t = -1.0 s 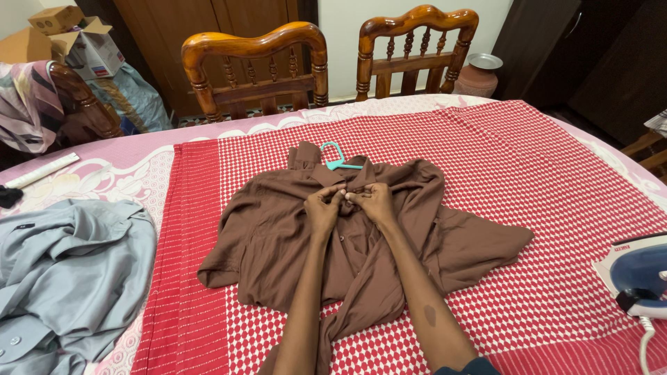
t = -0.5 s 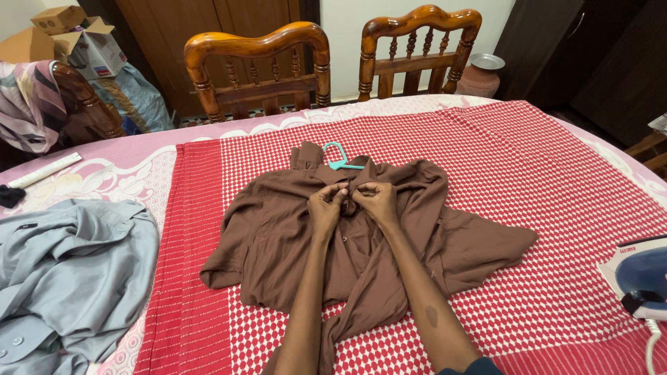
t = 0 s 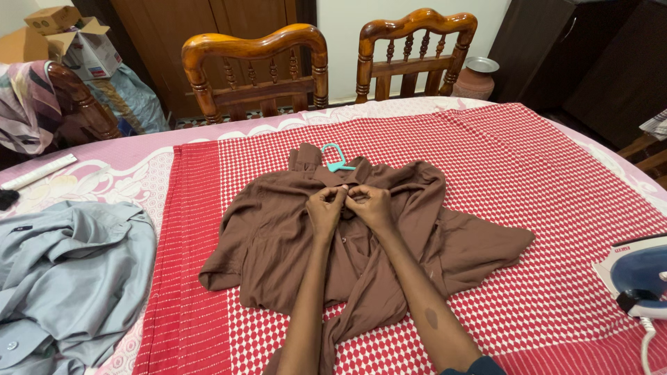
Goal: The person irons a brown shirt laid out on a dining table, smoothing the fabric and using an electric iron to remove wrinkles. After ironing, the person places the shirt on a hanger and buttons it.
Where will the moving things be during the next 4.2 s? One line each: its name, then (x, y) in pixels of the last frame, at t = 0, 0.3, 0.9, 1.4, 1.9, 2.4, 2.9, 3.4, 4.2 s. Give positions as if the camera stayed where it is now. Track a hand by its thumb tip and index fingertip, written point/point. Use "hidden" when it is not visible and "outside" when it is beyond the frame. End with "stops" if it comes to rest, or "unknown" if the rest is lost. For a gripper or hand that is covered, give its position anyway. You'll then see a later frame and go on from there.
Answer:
brown shirt: (350, 239) (352, 239) (351, 239) (352, 240) (352, 235) (352, 231) (360, 242) (368, 235) (345, 201)
teal plastic hanger: (337, 166) (337, 166) (337, 166) (337, 166) (337, 166) (335, 140) (354, 168) (375, 146) (340, 19)
left hand: (343, 187)/(342, 190) (336, 185)/(338, 187) (335, 188)/(334, 185) (332, 191)/(315, 188) (329, 187)/(318, 179) (337, 190)/(321, 183) (331, 161)/(315, 173) (344, 167)/(347, 154) (265, 76)/(249, 59)
right hand: (346, 196)/(349, 190) (345, 194)/(348, 191) (342, 196)/(347, 192) (337, 199)/(341, 200) (359, 148)/(359, 154) (343, 134)/(340, 133) (363, 159)/(366, 153) (380, 130)/(385, 118) (425, 65)/(420, 62)

